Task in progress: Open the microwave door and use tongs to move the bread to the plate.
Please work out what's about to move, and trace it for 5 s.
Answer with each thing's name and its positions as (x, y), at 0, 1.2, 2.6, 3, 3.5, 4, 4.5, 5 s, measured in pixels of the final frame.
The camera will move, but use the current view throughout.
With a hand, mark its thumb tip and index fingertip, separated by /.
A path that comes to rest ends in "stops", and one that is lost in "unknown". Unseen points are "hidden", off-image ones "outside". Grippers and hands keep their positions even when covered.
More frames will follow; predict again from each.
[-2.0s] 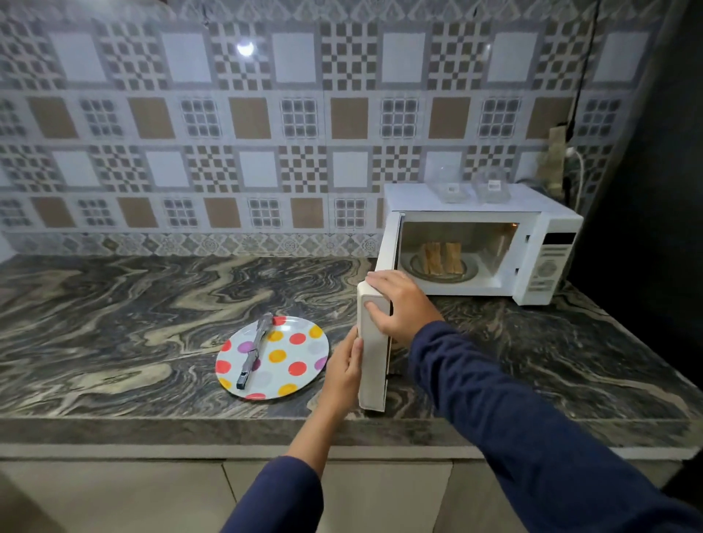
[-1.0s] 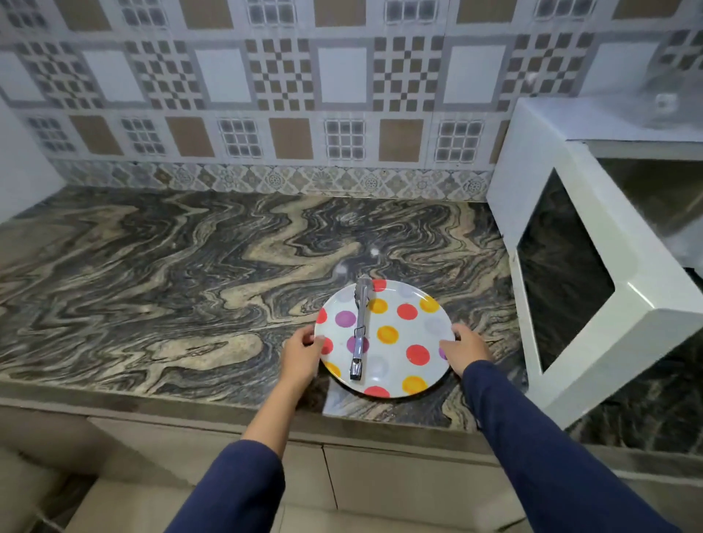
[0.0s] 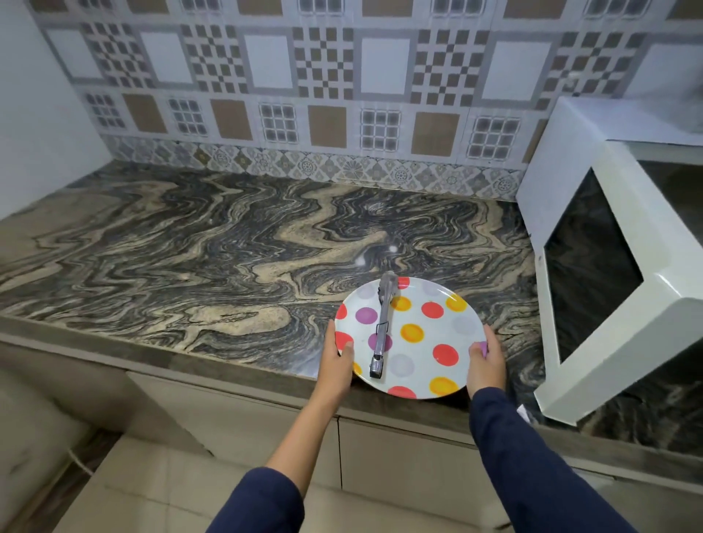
polka-dot plate: (410, 337) outside outside (688, 345) stops
metal tongs: (382, 324) (382, 324) (382, 324) (382, 324) (382, 324) (615, 329) (624, 331) (625, 322)
left hand: (353, 339)/(341, 317) outside (652, 339)/(644, 318) (629, 340)/(610, 317) (632, 342)/(613, 326) (630, 343)/(611, 331) (637, 349)/(619, 334) outside
right hand: (476, 347)/(481, 324) outside outside outside (693, 324)/(689, 321) (669, 336)/(669, 337) (691, 353)/(689, 357) outside

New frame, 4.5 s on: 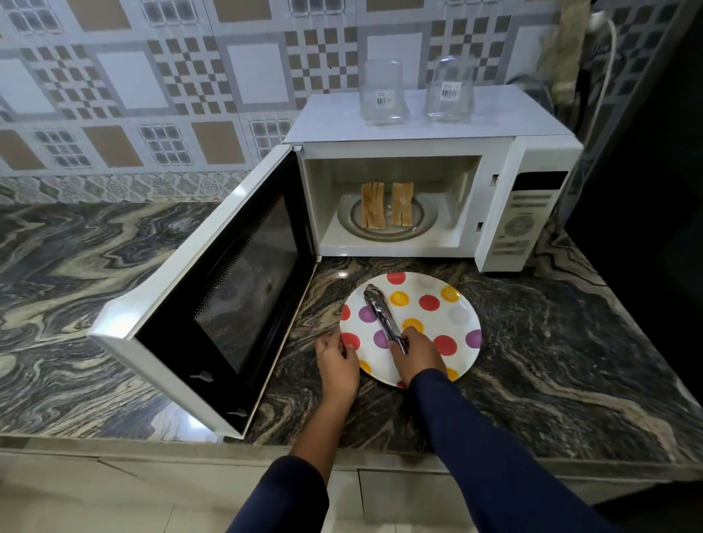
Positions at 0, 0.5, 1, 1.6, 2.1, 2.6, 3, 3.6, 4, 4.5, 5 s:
metal tongs: (388, 320) (380, 314) (375, 301) (387, 288) (387, 251) (379, 231) (379, 229) (382, 250) (441, 324) (450, 357) (460, 353)
bunch of bread slices: (373, 206) (373, 206) (373, 206) (373, 206) (373, 206) (373, 206) (375, 203) (375, 215) (436, 290) (443, 325) (443, 324)
left hand: (348, 344)/(343, 330) (386, 304)/(386, 308) (370, 286)/(372, 289) (332, 306)/(333, 297) (329, 330)/(320, 307) (328, 330)/(320, 305) (327, 330)/(320, 305) (328, 328)/(321, 304) (329, 340)/(319, 316) (330, 356)/(321, 329) (331, 356)/(322, 330)
right hand: (393, 340)/(401, 343) (391, 340)/(398, 341) (396, 337)/(403, 338) (399, 314)/(398, 308) (379, 263)/(402, 256) (367, 242)/(386, 239) (379, 241)/(392, 235) (380, 264)/(397, 258) (442, 358)/(466, 344) (448, 392)/(468, 383) (449, 385)/(488, 367)

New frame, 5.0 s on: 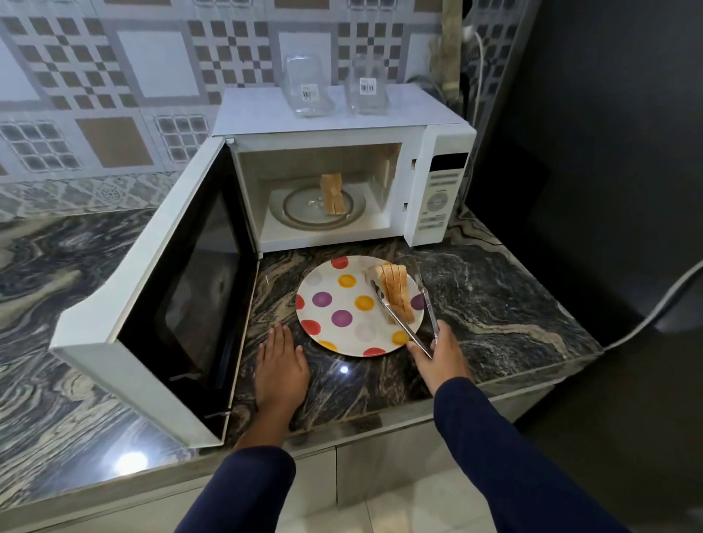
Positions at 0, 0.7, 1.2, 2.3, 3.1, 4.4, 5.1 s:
metal tongs: (412, 314) (350, 229) (341, 210) (365, 285) (378, 308) (336, 219) (358, 198)
bunch of bread slices: (333, 193) (333, 193) (335, 189) (353, 265) (368, 294) (370, 300) (370, 300)
left hand: (296, 344)/(281, 322) (290, 321)/(279, 300) (294, 320)/(280, 299) (300, 346)/(285, 321) (299, 366)/(287, 339) (322, 214)/(336, 226) (345, 177)/(359, 180)
right hand: (409, 342)/(435, 321) (349, 243)/(366, 234) (339, 213)/(347, 217) (363, 310)/(377, 289) (376, 340)/(395, 331) (370, 269)/(365, 284) (366, 226)/(362, 214)

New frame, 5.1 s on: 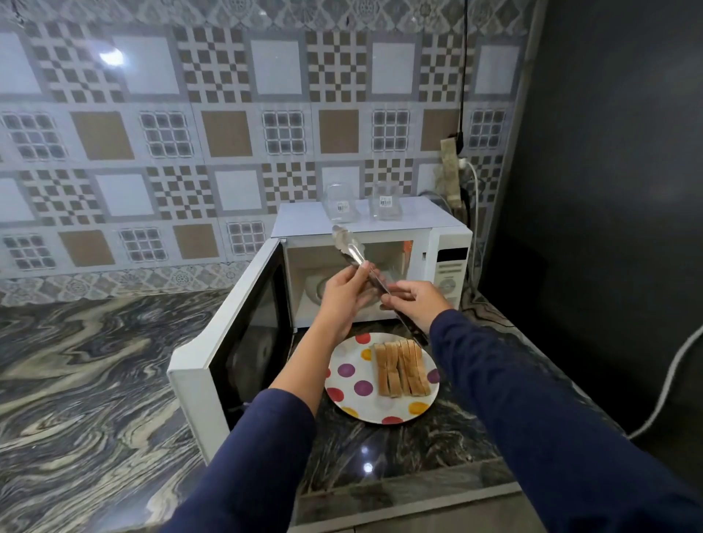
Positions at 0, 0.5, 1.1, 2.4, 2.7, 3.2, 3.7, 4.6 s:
polka-dot plate: (380, 378) (380, 378) (380, 378) (380, 378) (382, 378) (388, 384) (405, 411) outside
metal tongs: (378, 282) (355, 328) (340, 371) (347, 401) stops
left hand: (365, 265)/(375, 268) (326, 361)/(332, 364) (324, 409)/(315, 391) (324, 377)/(322, 381) (329, 386)/(321, 380) (334, 390)/(330, 385) (338, 416)/(344, 399) outside
right hand: (381, 301)/(378, 292) (362, 335)/(361, 338) (347, 369)/(349, 369) (435, 354)/(431, 356) (433, 367)/(433, 367) (435, 366)/(433, 368) (462, 394)/(462, 385) outside

